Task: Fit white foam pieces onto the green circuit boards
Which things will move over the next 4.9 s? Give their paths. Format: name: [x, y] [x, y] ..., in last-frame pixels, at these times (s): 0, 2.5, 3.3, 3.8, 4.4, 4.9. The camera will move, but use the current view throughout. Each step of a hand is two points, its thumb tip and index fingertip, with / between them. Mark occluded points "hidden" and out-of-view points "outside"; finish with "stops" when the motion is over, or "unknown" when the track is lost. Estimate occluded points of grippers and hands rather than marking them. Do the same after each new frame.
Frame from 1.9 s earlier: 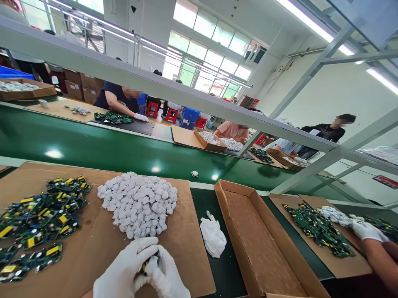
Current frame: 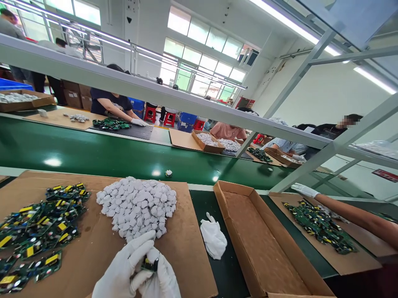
small green circuit board with yellow component: [150, 264] [148, 261] [150, 261] [152, 261] [150, 259] [152, 254]
small white foam piece: [153, 256] [148, 264] hidden hidden hidden [155, 258]
right hand: [159, 254]/[150, 249] [159, 245]/[152, 242] unknown

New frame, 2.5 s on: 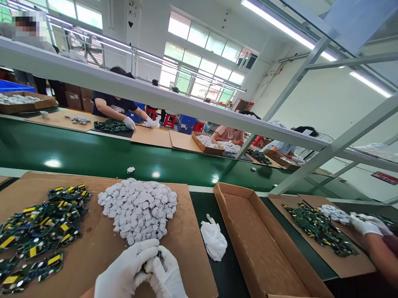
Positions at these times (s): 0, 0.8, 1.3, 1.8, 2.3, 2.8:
small green circuit board with yellow component: [150, 262] [153, 262] [154, 262] [152, 260] [154, 254] [156, 257]
small white foam piece: [150, 265] hidden hidden hidden [158, 259] [154, 262]

